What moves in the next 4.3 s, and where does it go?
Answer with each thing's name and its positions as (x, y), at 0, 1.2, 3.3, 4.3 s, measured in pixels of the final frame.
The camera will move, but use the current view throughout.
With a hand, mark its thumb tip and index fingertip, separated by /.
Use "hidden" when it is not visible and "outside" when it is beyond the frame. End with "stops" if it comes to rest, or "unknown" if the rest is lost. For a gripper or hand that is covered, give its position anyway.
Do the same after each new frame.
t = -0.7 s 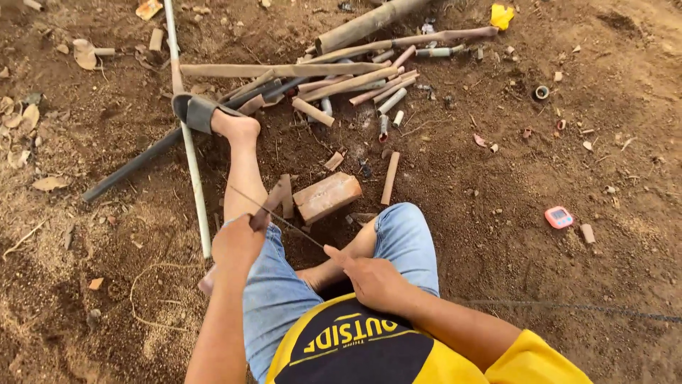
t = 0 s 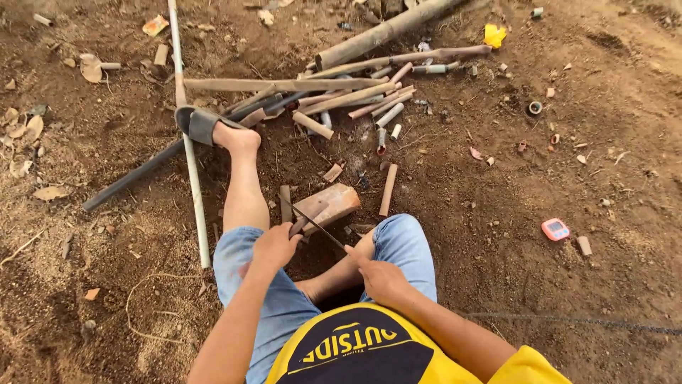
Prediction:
hacksaw blade with dark handle: (317, 225) (331, 228) (338, 244) (319, 232)
short brown pipe: (293, 229) (291, 232) hidden (285, 217)
left hand: (297, 235)/(289, 225) (188, 93)/(203, 99) (302, 225)/(308, 215) (288, 227)/(282, 231)
right hand: (362, 266)/(346, 244) (363, 265)/(355, 242) (366, 280)/(356, 255) (362, 273)/(349, 247)

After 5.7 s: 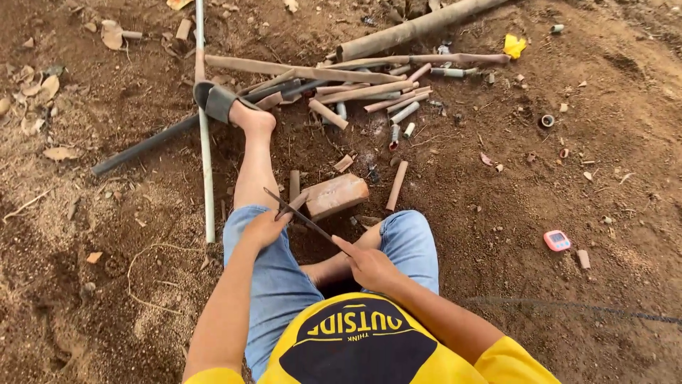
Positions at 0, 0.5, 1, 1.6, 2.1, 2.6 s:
short brown pipe: (282, 215) (282, 215) (280, 214) (294, 228) (283, 226) (285, 238)
left hand: (291, 215)/(280, 217) (290, 213)/(279, 217) (286, 211)/(284, 229) (299, 218)/(295, 229) (299, 230)/(297, 225) (290, 216)/(302, 228)
right hand: (352, 259)/(336, 238) (349, 255)/(334, 235) (350, 258)/(336, 237) (349, 254)/(340, 241) (353, 251)/(345, 238) (366, 262)/(356, 252)

